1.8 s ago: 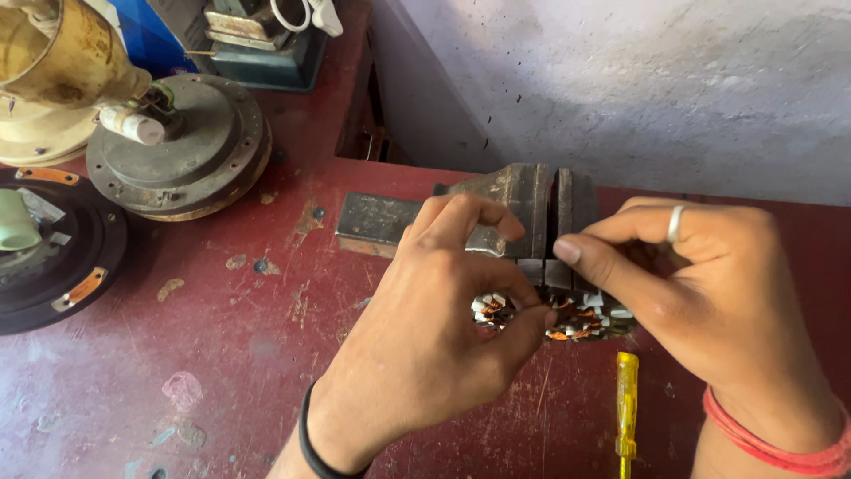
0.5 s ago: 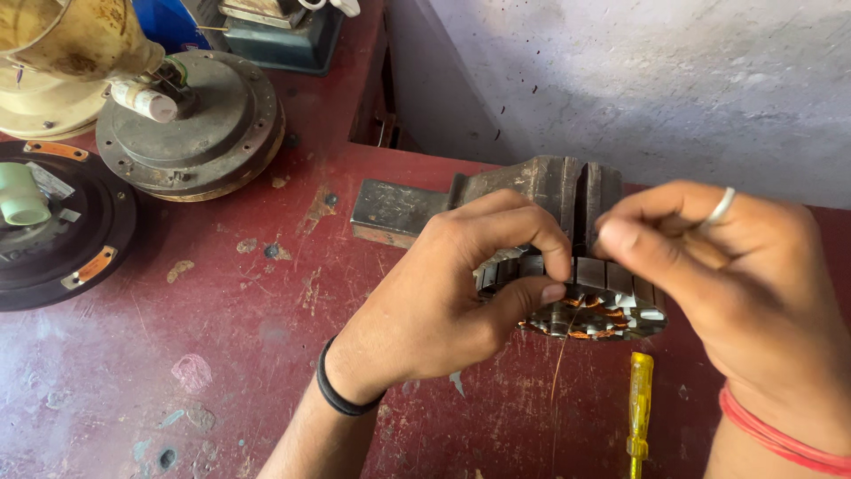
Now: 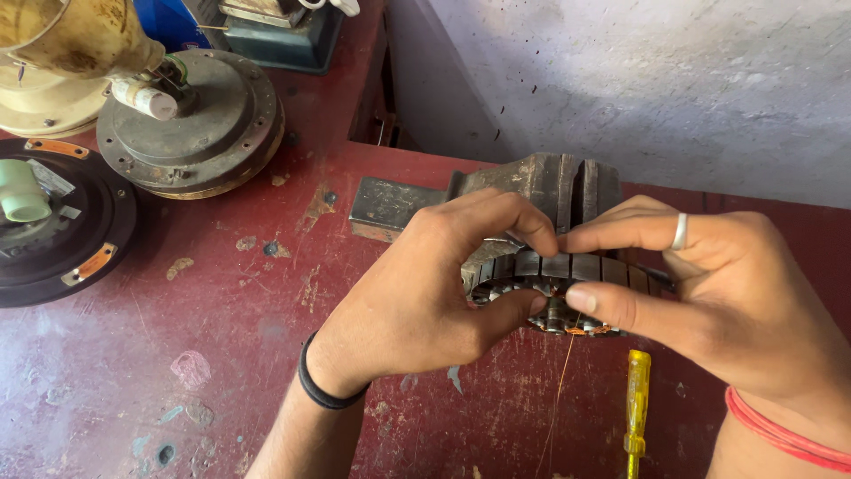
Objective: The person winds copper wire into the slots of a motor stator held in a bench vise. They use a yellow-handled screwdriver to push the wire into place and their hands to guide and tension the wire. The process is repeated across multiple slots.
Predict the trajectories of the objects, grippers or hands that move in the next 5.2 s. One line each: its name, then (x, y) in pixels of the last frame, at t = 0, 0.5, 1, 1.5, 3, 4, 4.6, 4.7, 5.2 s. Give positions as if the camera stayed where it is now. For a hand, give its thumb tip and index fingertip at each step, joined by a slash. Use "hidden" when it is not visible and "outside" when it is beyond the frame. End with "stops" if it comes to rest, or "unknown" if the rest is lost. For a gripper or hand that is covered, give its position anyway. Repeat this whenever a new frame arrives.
thin copper wire: (565, 373) (553, 376) (527, 392) (537, 398) (549, 398) hidden (514, 390) (524, 382) (514, 373)
left hand: (536, 311)/(550, 256) (549, 300)/(553, 245) (532, 306)/(546, 257) (527, 317)/(554, 258) (538, 315)/(551, 269) (558, 321)/(569, 272) (554, 305)/(578, 237) (551, 304)/(575, 231) (554, 299)/(571, 242)
right hand: (586, 302)/(565, 260) (576, 324)/(559, 269) (628, 334)/(629, 276) (557, 366)/(549, 339) (564, 369)/(560, 343) outside (581, 308)/(606, 236) (567, 309)/(584, 256) (573, 308)/(580, 278)

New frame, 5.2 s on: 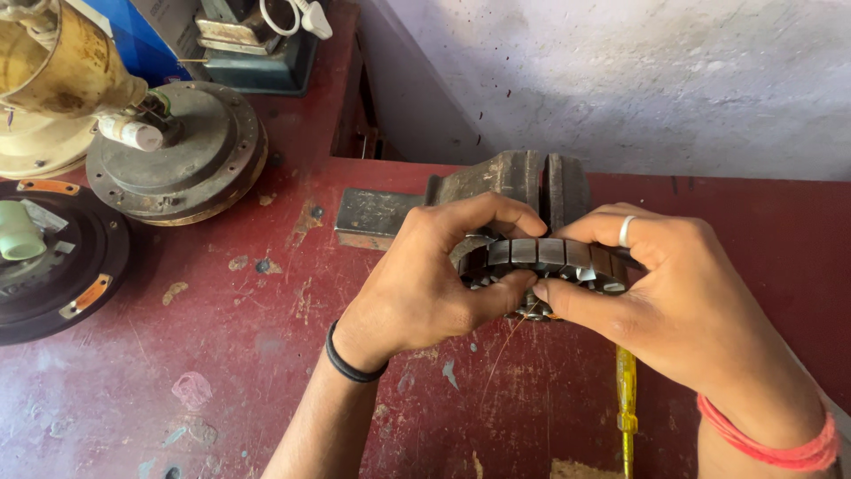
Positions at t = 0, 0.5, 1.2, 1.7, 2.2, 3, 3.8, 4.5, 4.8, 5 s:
thin copper wire: (497, 362) (499, 364) (526, 361) (563, 360) (555, 381) (566, 371) (547, 378) (478, 455) outside outside
left hand: (527, 287)/(539, 232) (526, 291)/(533, 239) (475, 314)/(567, 320) (528, 343)/(546, 325) (510, 388)/(548, 301) (546, 330)/(545, 244) (499, 302)/(525, 242) (533, 301)/(556, 216) (537, 295)/(556, 225) (530, 308)/(567, 252)
right hand: (550, 296)/(556, 267) (591, 309)/(596, 252) (545, 420)/(532, 405) (602, 402)/(581, 380) (578, 250)/(552, 228) (581, 229)/(554, 206) (581, 367)/(549, 320) (476, 458)/(528, 466) outside outside

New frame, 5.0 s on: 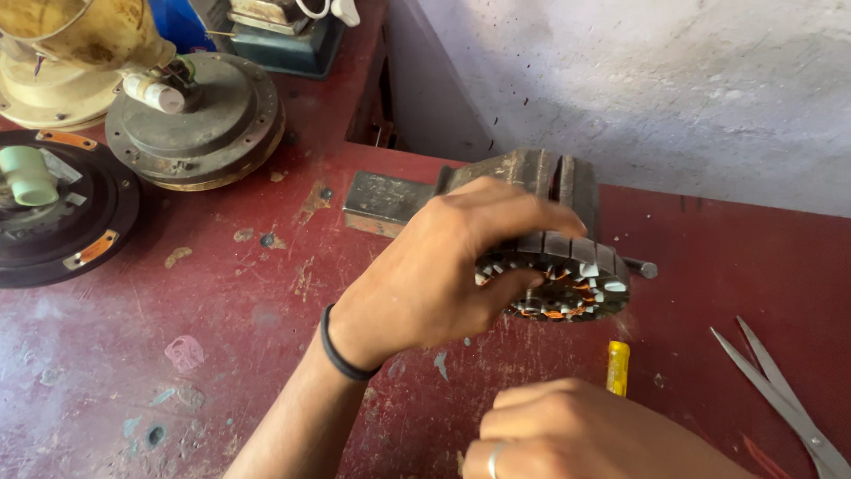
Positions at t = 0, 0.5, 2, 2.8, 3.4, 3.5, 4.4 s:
thin copper wire: (470, 464) (579, 421) (543, 370) outside (540, 384) (547, 361) (500, 384)
left hand: (534, 294)/(576, 240) (521, 318)/(536, 297) (500, 285)/(540, 237) (515, 291)/(564, 238) (531, 304)/(527, 286) (528, 297)/(515, 275) (480, 291)/(544, 224)
right hand: outside (599, 352)/(557, 308) (546, 339)/(546, 315) outside (596, 306)/(587, 284) (593, 271)/(597, 231) (540, 363)/(515, 310)

